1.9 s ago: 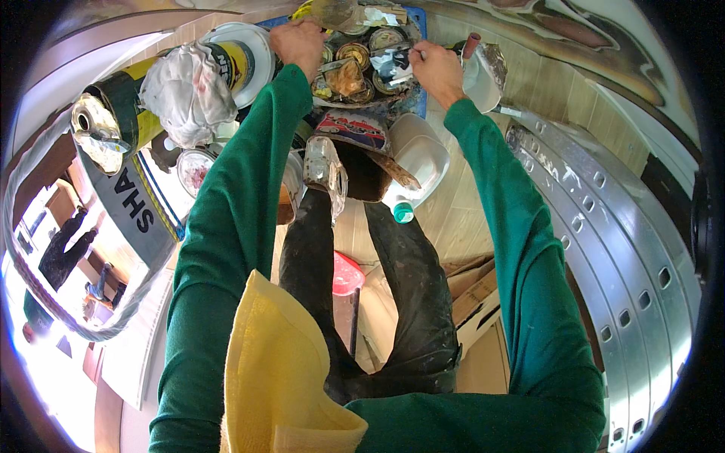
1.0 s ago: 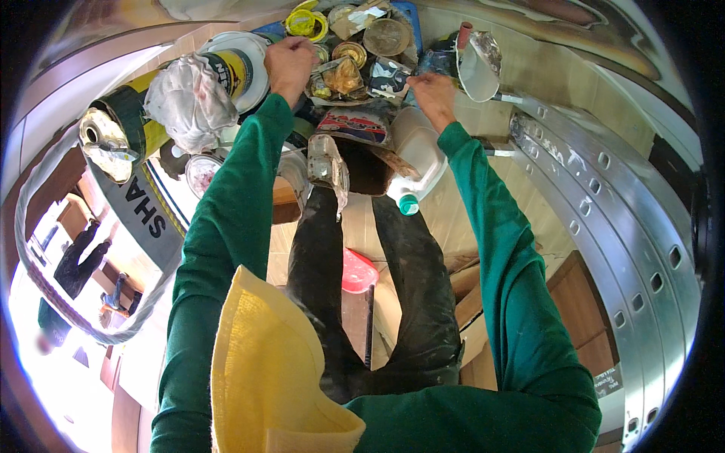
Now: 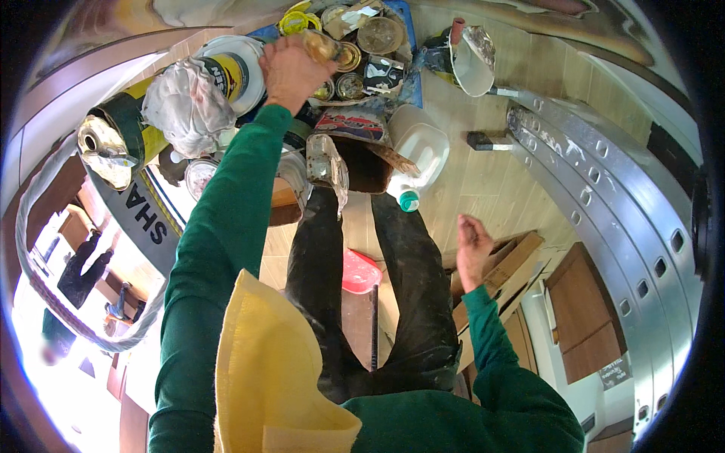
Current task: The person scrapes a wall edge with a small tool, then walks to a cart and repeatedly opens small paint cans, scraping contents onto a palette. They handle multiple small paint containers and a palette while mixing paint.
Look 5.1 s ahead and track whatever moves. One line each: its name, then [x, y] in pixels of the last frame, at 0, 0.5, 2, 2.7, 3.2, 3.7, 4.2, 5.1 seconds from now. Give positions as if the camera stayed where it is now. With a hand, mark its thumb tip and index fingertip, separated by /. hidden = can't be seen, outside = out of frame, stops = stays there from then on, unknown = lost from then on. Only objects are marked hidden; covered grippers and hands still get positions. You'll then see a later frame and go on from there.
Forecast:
orange-brown stained card: [319, 46] [321, 15] [329, 77] stops
left hand: [331, 66]/[300, 41] [336, 30]/[302, 14] [346, 29]/[331, 13] [316, 25]/[298, 14] [294, 27]/[285, 14] [311, 40]/[301, 24] [307, 38]/[293, 18] [340, 21]/[328, 20]
right hand: [461, 220]/[460, 218] [426, 256]/[426, 253] stops

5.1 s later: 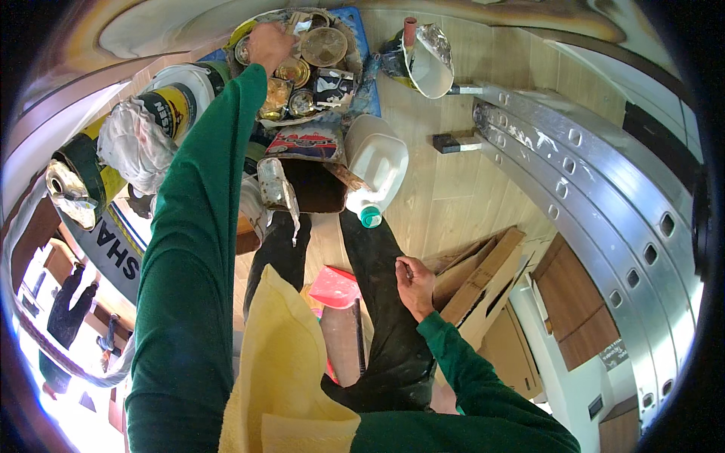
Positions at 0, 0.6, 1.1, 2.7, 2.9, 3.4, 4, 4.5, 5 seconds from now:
paint-smeared cardboard palette: [297, 25] hidden hidden [247, 59] stops
black-and-white painted card: [334, 86] [334, 86] [334, 86] [256, 88] [251, 92] [250, 95] stops
round translucent plastic cup: [324, 46] [324, 46] [282, 38] [270, 29] stops
left hand: [290, 36]/[278, 36] [299, 57]/[280, 33] [293, 57]/[267, 24] [239, 86]/[231, 79] [233, 85]/[233, 81] [272, 87]/[273, 77] [330, 85]/[334, 79] [241, 94]/[243, 85] [232, 82]/[233, 75]

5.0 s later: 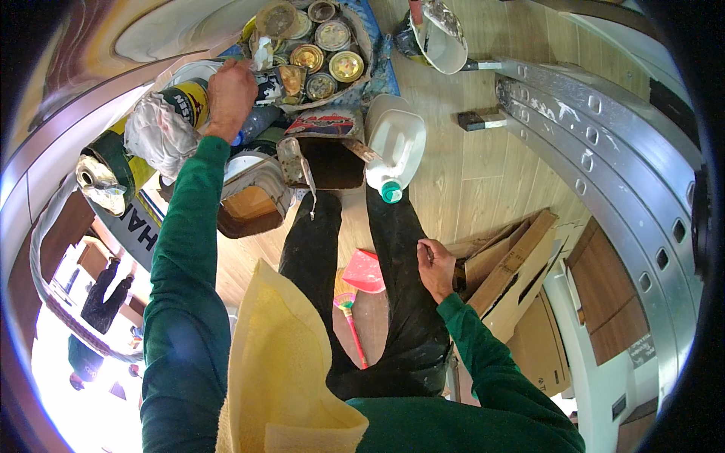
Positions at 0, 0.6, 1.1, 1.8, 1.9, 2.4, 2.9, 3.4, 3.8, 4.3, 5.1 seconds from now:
left hand: [247, 72]/[248, 66] [264, 63]/[263, 54] [310, 84]/[315, 68] [303, 80]/[296, 66] [305, 78]/[298, 65] [302, 177]/[287, 160] [331, 350]/[306, 331] [308, 353]/[310, 334] [299, 346]/[298, 331] [292, 338]/[290, 327] [350, 387]/[353, 381]
right hand: [421, 245]/[422, 241] [421, 246]/[423, 242] [422, 247]/[423, 243] [424, 248]/[425, 244] [425, 248]/[426, 244] [419, 238]/[421, 235] [389, 241]/[390, 239] [270, 227]/[275, 217] [257, 140]/[265, 133] [241, 152]/[249, 141] [404, 201]/[413, 193]

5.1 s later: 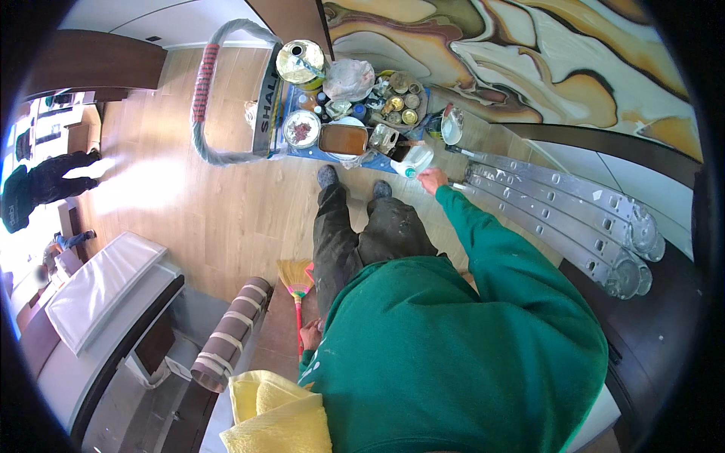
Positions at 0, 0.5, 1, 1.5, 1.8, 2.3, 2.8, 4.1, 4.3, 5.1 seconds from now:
paint-smeared cardboard palette: hidden hidden hidden [386, 83] hidden hidden hidden [372, 116] [370, 127] [362, 142]
round translucent plastic cup: [400, 82] [400, 82] [400, 82] [400, 81] [402, 81] [417, 99] [417, 99] [417, 102] [415, 101] [390, 84]
left hand: [318, 319]/[319, 320] [310, 312]/[315, 313] [345, 148]/[343, 146] [382, 88]/[381, 83] [382, 87]/[383, 77] [379, 85]/[379, 79] [387, 79]/[387, 73] [352, 118]/[348, 111] [351, 130]/[348, 125] [339, 148]/[335, 144]
right hand: [416, 178]/[418, 180] [401, 165]/[400, 168] [416, 106]/[415, 110] [407, 84]/[406, 91] [411, 85]/[410, 91] [424, 105]/[423, 110] [424, 105]/[423, 111] [414, 111]/[433, 92] [414, 106]/[429, 88] [387, 83]/[399, 62]

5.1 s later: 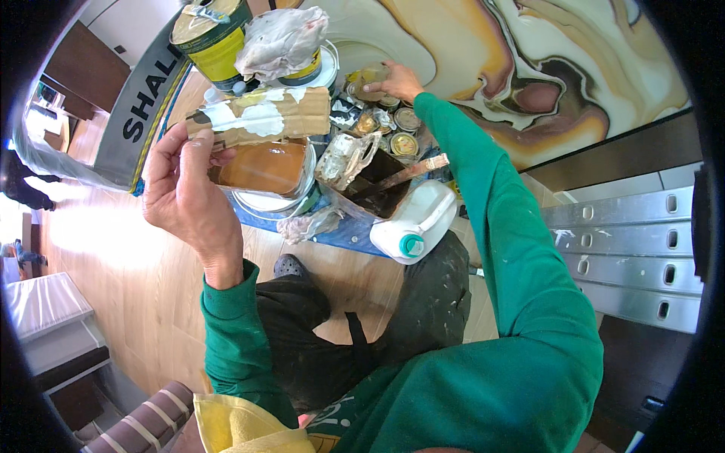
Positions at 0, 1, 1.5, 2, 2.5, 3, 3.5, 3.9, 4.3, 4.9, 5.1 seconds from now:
paint-smeared cardboard palette: [263, 117] [298, 106] [307, 107] [341, 93] [358, 125] [366, 126] [358, 127] [352, 138] [339, 125] [393, 151] [375, 161]
small torn cardboard scrap: hidden hidden hidden hidden hidden hidden hidden hidden hidden [315, 103] [338, 100]
left hand: [197, 137]/[190, 124] [245, 115]/[239, 103] [258, 113]/[253, 106] [303, 97]/[302, 89] [328, 104]/[326, 101] [342, 114]/[341, 112] [343, 127]/[346, 123] [339, 123]/[338, 121] [330, 113]/[330, 114] [288, 100]/[302, 94] [321, 104]/[319, 94]
right hand: [365, 90]/[384, 63] [383, 121]/[380, 111] [399, 100]/[396, 95] [356, 80]/[350, 81] [360, 118]/[360, 107] [369, 120]/[376, 119] [371, 130]/[394, 125] [358, 135]/[369, 135] [351, 127]/[366, 130] [384, 108]/[361, 116] [367, 117]/[346, 100]

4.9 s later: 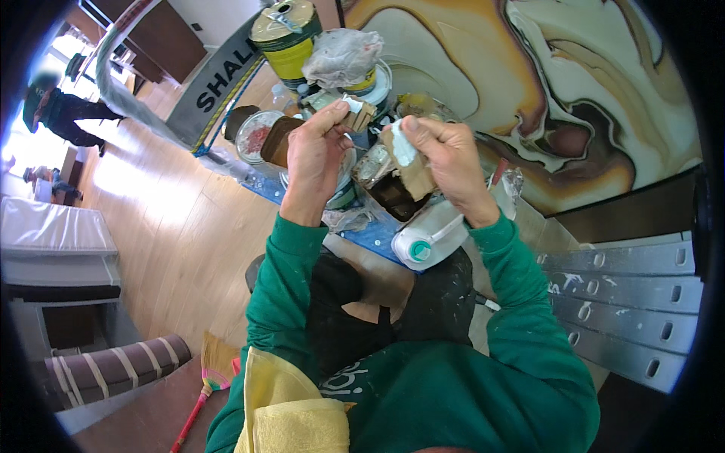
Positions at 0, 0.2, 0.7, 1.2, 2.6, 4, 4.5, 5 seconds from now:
paint-smeared cardboard palette: [408, 159] [394, 165] [413, 138] [317, 116] [300, 119] [321, 116] [326, 122] [324, 122]
small torn cardboard scrap: [358, 113] [375, 113] [428, 102] [499, 117] [415, 144] [447, 164] [446, 137] [440, 145]
left hand: [337, 106]/[350, 104] [361, 114]/[362, 107] [412, 150]/[421, 138] [310, 123]/[319, 114] [290, 126]/[297, 115] [313, 123]/[320, 115] stops
right hand: [403, 123]/[389, 128] [391, 128]/[381, 114] [427, 111]/[424, 107] [498, 120]/[497, 114] [413, 154]/[414, 153] [442, 164]/[444, 156] [446, 146]/[445, 139] [443, 146]/[438, 140]

